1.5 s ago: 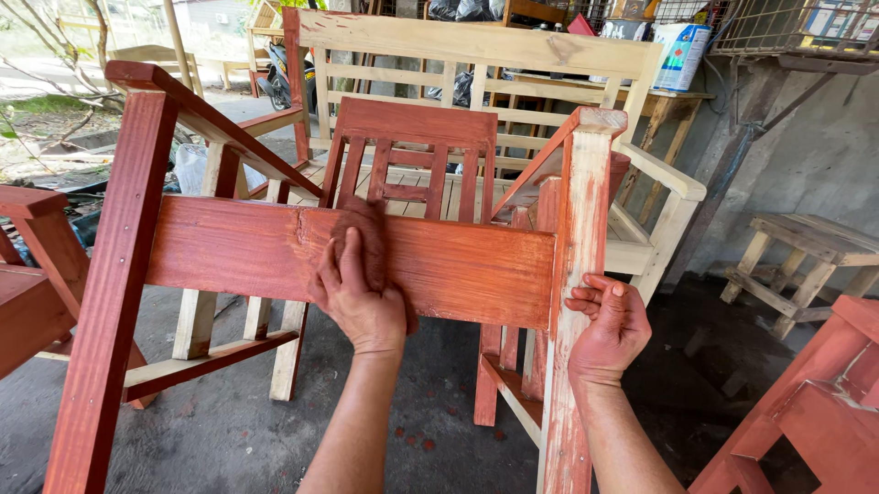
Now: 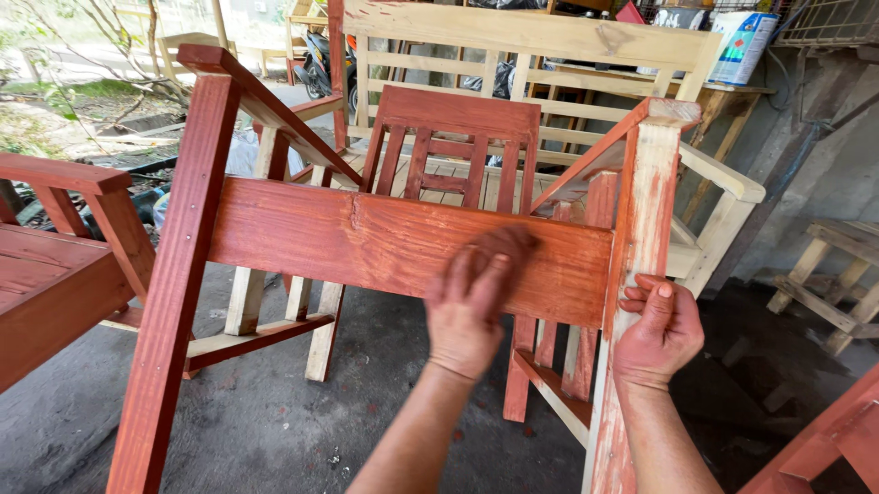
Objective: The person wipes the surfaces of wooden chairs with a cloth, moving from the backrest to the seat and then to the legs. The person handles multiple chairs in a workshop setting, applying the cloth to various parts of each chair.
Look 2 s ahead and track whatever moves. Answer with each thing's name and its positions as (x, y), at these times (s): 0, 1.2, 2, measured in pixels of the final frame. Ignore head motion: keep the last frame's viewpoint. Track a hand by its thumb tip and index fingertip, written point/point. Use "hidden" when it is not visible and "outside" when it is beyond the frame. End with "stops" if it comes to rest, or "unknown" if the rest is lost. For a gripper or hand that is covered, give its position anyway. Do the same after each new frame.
reddish-brown stained cloth: (494, 261) (247, 212) (599, 236)
left hand: (486, 314)/(499, 260) (264, 251)/(234, 209) (608, 289)/(618, 237)
right hand: (666, 283)/(644, 283) (677, 299)/(653, 299) (693, 289)/(658, 286)

